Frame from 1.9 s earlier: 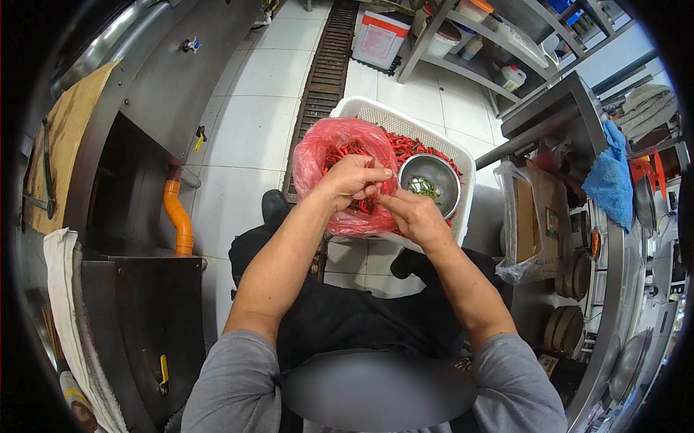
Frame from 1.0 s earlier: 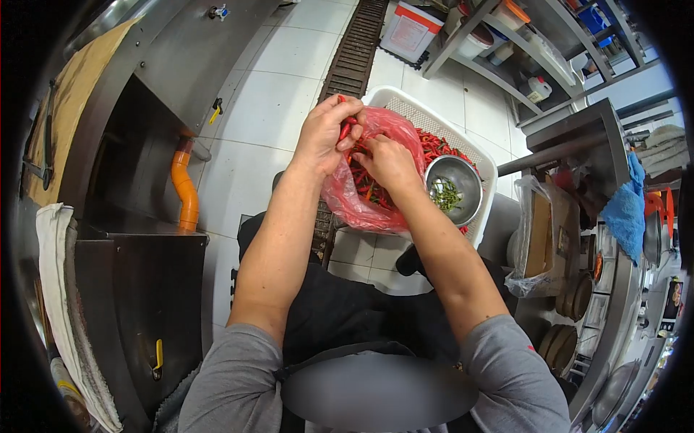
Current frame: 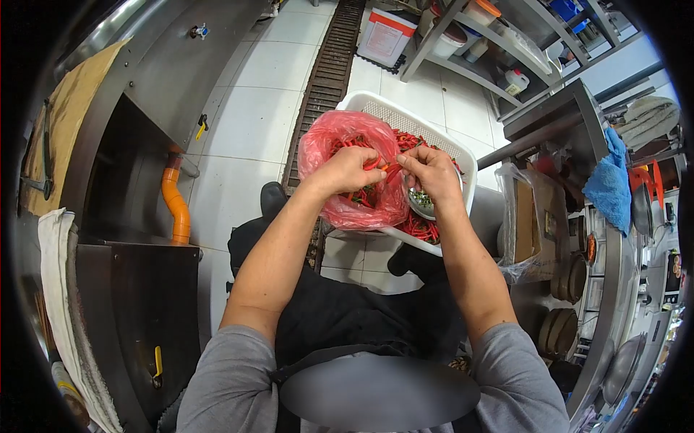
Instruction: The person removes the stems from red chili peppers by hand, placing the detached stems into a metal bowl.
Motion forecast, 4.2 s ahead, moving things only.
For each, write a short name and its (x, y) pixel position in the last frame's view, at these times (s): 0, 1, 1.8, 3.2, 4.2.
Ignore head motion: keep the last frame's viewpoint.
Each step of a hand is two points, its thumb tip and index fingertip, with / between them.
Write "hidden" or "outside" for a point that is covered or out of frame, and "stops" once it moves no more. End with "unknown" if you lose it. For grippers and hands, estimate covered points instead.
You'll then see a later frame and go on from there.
handful of red chilies: (372, 166) (371, 161) (370, 161) (339, 140) (359, 149)
left hand: (387, 173)/(382, 167) (383, 171)/(373, 173) (388, 171)/(384, 173) (347, 118)/(344, 123) (373, 160)/(368, 160)
right hand: (399, 156)/(401, 162) (415, 152)/(412, 151) (400, 174)/(395, 173) (443, 185)/(445, 177) (377, 159)/(378, 143)

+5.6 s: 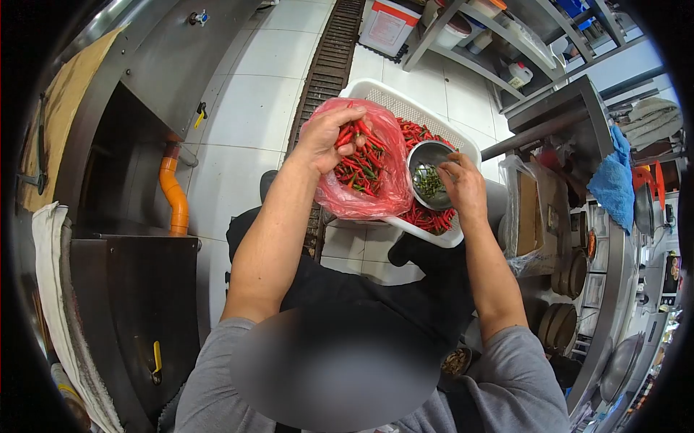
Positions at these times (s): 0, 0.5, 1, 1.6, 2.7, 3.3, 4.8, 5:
handful of red chilies: (350, 133) (351, 133) (374, 150) (385, 176) (378, 146) (384, 159) hidden hidden
curved dark red chili: hidden hidden (425, 132) (407, 155) hidden hidden hidden hidden
left hand: (362, 110)/(363, 117) (362, 114)/(362, 117) (388, 139)/(385, 143) (404, 176)/(400, 175) (395, 141)/(393, 140) (401, 154)/(399, 153) (390, 95)/(389, 87) (368, 96)/(363, 80)
right hand: (443, 171)/(443, 165) (358, 183)/(366, 180) (425, 150)/(421, 155) (412, 155)/(411, 146) (407, 166)/(402, 168) (400, 178)/(398, 177) (478, 179)/(480, 172) (465, 181)/(478, 164)

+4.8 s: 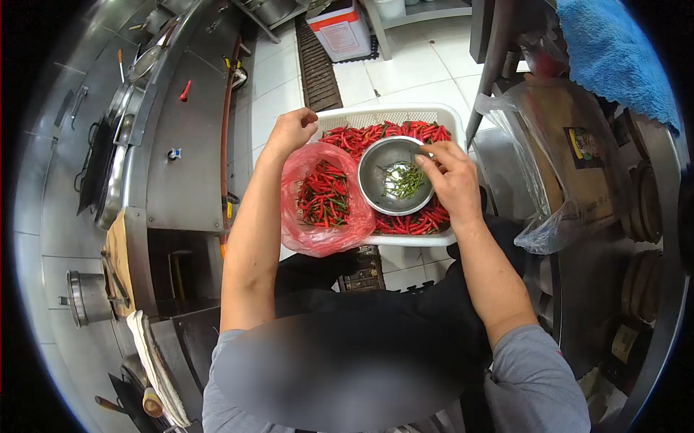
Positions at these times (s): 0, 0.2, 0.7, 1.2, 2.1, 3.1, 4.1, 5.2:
metal bowl: (396, 175) (395, 176) (417, 160) (416, 165) (405, 169) stops
left hand: (315, 129)/(313, 120) (288, 149)/(279, 137) (287, 186)/(287, 178) (281, 192)/(282, 182) (346, 232)/(346, 226) (315, 198)/(311, 188) (330, 182)/(332, 165) (346, 210)/(346, 206)
right hand: (422, 161)/(426, 150) (424, 166)/(430, 139) (449, 170)/(459, 144) (453, 172)/(458, 141) (420, 200)/(415, 184) (412, 215)/(411, 197) (359, 194)/(359, 193) (347, 194)/(344, 185)

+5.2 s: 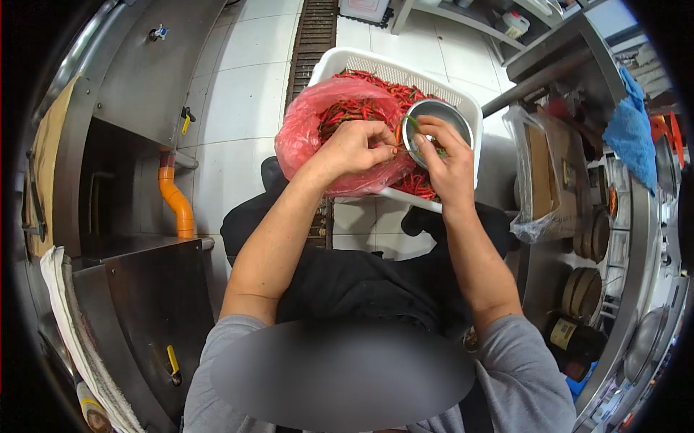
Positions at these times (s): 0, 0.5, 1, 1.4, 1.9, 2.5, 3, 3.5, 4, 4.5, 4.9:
handful of green and red chilies: hidden hidden hidden (387, 141) (332, 107) (320, 99) (346, 116) (348, 127) (357, 142) (341, 123) (314, 105)
green chili: (415, 126) (400, 129) (373, 170) (398, 134) hidden hidden hidden hidden hidden hidden hidden
left hand: (390, 152)/(388, 148) (393, 138)/(394, 129) (388, 136)/(395, 127) (398, 132)/(403, 136) (339, 87)/(348, 95) (340, 94)/(340, 92) (369, 111)/(369, 114) (361, 104)/(363, 111) (381, 128)/(383, 130) (361, 105)/(365, 108) (319, 77)/(332, 75)
right hand: (420, 135)/(419, 126) (406, 150)/(400, 147) (393, 167)/(388, 158) (409, 155)/(406, 153) (447, 142)/(448, 136) (362, 142)/(364, 135) (377, 128)/(376, 126) (372, 134)/(369, 130) (399, 123)/(396, 121) (427, 128)/(423, 128) (434, 121)/(436, 117)

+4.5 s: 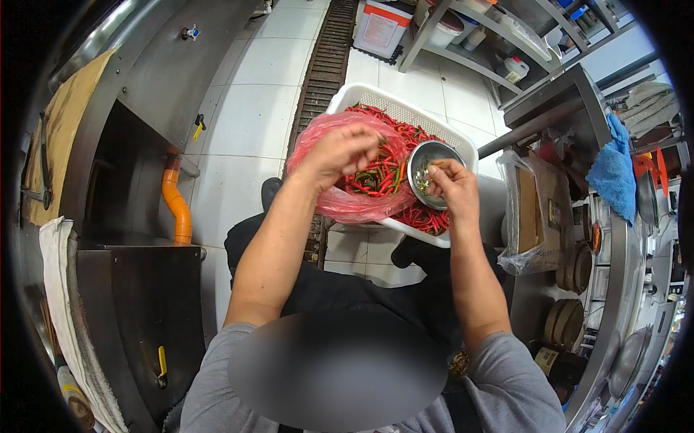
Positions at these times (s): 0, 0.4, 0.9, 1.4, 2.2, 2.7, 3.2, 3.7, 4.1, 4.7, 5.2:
handful of green and red chilies: (359, 155) (337, 135) (332, 131) (366, 154) (364, 156) (326, 130) (327, 128) (352, 149) (365, 166) (365, 160) (365, 152)
brownish green chili: hidden hidden hidden hidden hidden hidden hidden (387, 149) (381, 143) (384, 135) (396, 140)
left hand: (379, 142)/(382, 144) (346, 111)/(356, 111) (341, 109)/(350, 106) (386, 145)/(385, 145) (376, 136)/(373, 145) (328, 102)/(332, 106) (334, 105)/(335, 107) (364, 133)/(366, 134) (386, 151)/(383, 159) (385, 143)/(385, 146) (380, 137)/(382, 140)
right hand: (431, 167)/(427, 167) (437, 161)/(439, 158) (378, 145)/(378, 140) (384, 164)/(388, 161) (402, 188)/(397, 178) (398, 155)/(402, 150) (356, 165)/(356, 156) (407, 154)/(406, 151) (406, 154)/(405, 150) (392, 161)/(391, 161) (397, 160)/(395, 161)

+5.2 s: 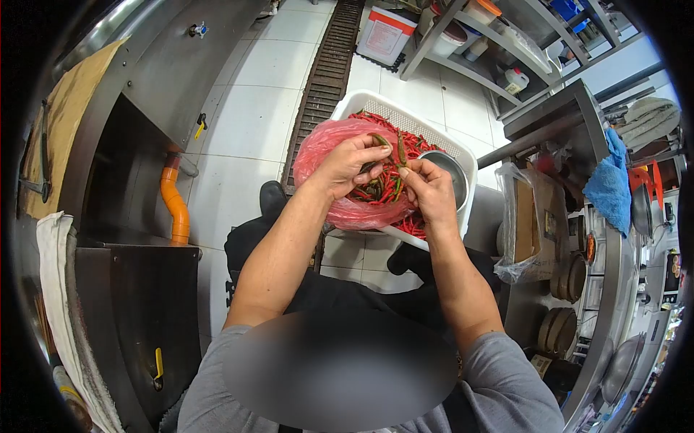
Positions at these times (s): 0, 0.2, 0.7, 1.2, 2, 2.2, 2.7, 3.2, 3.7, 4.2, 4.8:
handful of green and red chilies: (371, 160) (370, 164) (376, 168) (374, 168) (373, 174) (369, 181) (372, 174) (381, 179) (331, 140) (335, 141) (341, 145)
brownish green chili: (401, 149) (393, 154) (394, 167) (402, 156) (392, 166) (381, 181) (379, 188) hidden hidden hidden hidden
left hand: (386, 146)/(388, 149) (384, 147)/(389, 150) (394, 159)/(388, 164) (390, 154)/(393, 157) (389, 154)/(396, 155) (389, 163)/(397, 161) (385, 154)/(395, 154) (399, 163)/(401, 166) (337, 114)/(347, 111) (345, 117)/(350, 113) (355, 126)/(358, 121)
right hand: (402, 169)/(400, 170) (398, 176)/(399, 172) (402, 190)/(403, 180) (402, 177)/(399, 175) (406, 186)/(407, 181) (397, 193)/(396, 186) (396, 198)/(394, 190) (403, 194)/(399, 193) (447, 195)/(447, 182) (368, 158)/(366, 152) (389, 155)/(394, 153)

